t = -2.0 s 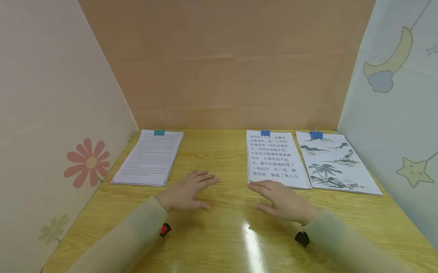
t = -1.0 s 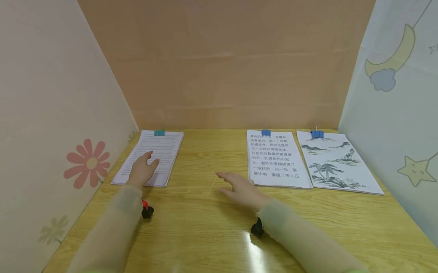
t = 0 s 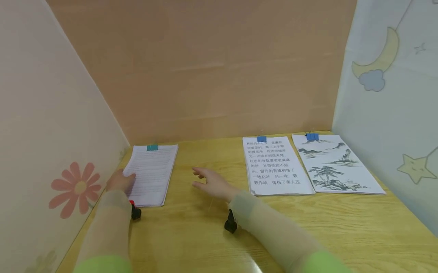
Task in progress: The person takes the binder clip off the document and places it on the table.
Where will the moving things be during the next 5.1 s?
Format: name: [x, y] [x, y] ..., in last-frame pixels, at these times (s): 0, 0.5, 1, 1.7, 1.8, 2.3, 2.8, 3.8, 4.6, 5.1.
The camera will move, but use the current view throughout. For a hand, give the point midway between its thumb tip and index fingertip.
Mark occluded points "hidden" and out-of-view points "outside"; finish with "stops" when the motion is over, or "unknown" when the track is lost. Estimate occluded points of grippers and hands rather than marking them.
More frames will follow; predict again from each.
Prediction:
English text document: [149, 174] [155, 175] [172, 184] [194, 210] [197, 214] [202, 222] [203, 222] [203, 221] [219, 213] [236, 207]
teal binder clip: [153, 147] [155, 148] [170, 154] [192, 170] [194, 172] [199, 177] [200, 177] [199, 176] [210, 165] [226, 157]
left hand: [127, 174] [138, 178] [156, 187] [177, 213] [179, 216] [185, 224] [184, 223] [184, 223] [198, 193] [210, 162]
right hand: [193, 176] [190, 170] [198, 167] [214, 168] [216, 170] [221, 180] [221, 181] [219, 172] [232, 160] [250, 153]

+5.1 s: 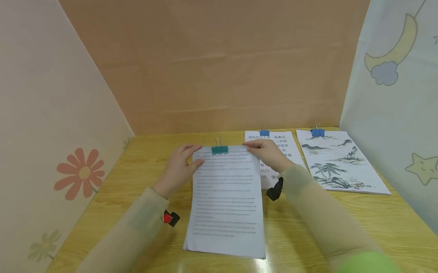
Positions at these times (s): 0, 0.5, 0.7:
English text document: [226, 199] [235, 199] [238, 199]
left hand: [206, 154] [224, 137] [230, 137]
right hand: [248, 147] [256, 145] [258, 145]

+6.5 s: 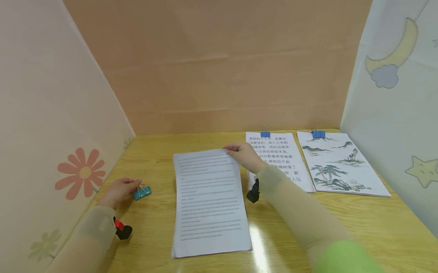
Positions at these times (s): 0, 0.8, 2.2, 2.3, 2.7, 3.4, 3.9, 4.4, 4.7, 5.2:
English text document: [209, 202] [202, 202] [194, 194] [192, 191] [179, 179] [164, 173] [158, 169] [159, 166] stops
teal binder clip: [142, 193] [142, 192] [142, 192] [142, 192] [142, 192] [130, 191] [122, 189] [118, 186] stops
Chinese text document: [277, 161] [277, 161] [277, 161] [277, 161] [277, 161] [275, 162] [273, 161] [267, 166] [263, 172] [258, 182]
blue binder clip: [266, 134] [266, 134] [266, 134] [266, 134] [266, 134] [266, 134] [265, 134] [257, 137] [251, 141] [247, 149]
left hand: [139, 184] [201, 251] [199, 234] [197, 229] [184, 215] [168, 204] [157, 199] [151, 195] stops
right hand: [227, 151] [218, 156] [222, 159] [224, 160] [250, 153] [298, 143] [296, 148] [288, 151] [282, 158] [277, 172]

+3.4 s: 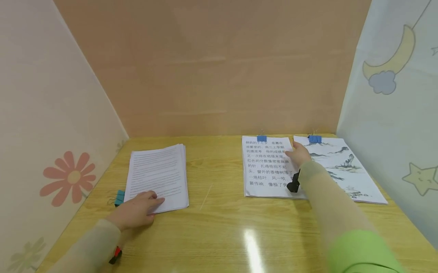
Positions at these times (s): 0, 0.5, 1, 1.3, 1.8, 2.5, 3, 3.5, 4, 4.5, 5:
English text document: [157, 177] [151, 173] [152, 170] stops
teal binder clip: [120, 198] [111, 195] [108, 192] stops
Chinese text document: [272, 166] [270, 166] [264, 170] [260, 177] [254, 187] [247, 205] [242, 213] [240, 216] [241, 215] [241, 213] [243, 211]
blue binder clip: [261, 138] [262, 138] [254, 141] [247, 145] [243, 154] [236, 165] [230, 170] [228, 172] [229, 170] [230, 165] [234, 161]
left hand: [161, 211] [150, 205] [143, 200] [142, 199] [142, 199] [184, 178] [214, 168] [218, 173] [218, 172] [218, 166] [221, 161]
right hand: [295, 147] [293, 152] [285, 155] [279, 163] [274, 177] [268, 191] [264, 198] [261, 201] [262, 180] [252, 163] [246, 154]

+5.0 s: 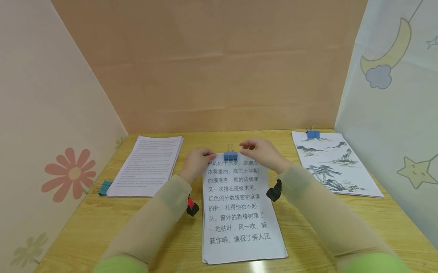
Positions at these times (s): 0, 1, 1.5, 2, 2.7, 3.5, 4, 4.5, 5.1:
Chinese text document: [240, 206] [243, 206] [240, 205] [241, 202] [240, 195] [230, 185] [222, 182] [219, 177] [217, 175]
blue binder clip: [231, 156] [235, 154] [235, 152] [234, 150] [237, 142] [260, 135] [271, 149] [267, 161] [263, 173]
left hand: [219, 157] [222, 154] [221, 152] [221, 150] [218, 144] [204, 139] [199, 138] stops
right hand: [243, 149] [232, 145] [232, 145] [232, 142] [235, 133] [262, 125] [274, 139] [270, 152] [262, 166]

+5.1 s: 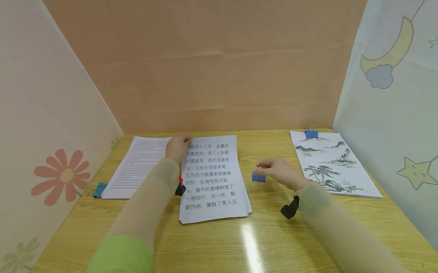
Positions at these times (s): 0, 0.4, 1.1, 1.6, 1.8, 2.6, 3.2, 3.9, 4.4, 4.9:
Chinese text document: [213, 177] [212, 179] [211, 180] [212, 179] [212, 177] [212, 176] [207, 164] [205, 159] stops
clipped landscape drawing document: [331, 163] [331, 163] [331, 163] [331, 163] [331, 163] [331, 163] [331, 163] [328, 162] [325, 162] [316, 171]
left hand: [194, 140] [194, 143] [194, 148] [217, 184] [220, 210] [217, 211] [210, 197] [209, 189] stops
right hand: [258, 170] [256, 175] [253, 174] [253, 175] [253, 178] [262, 169] [312, 158] unknown

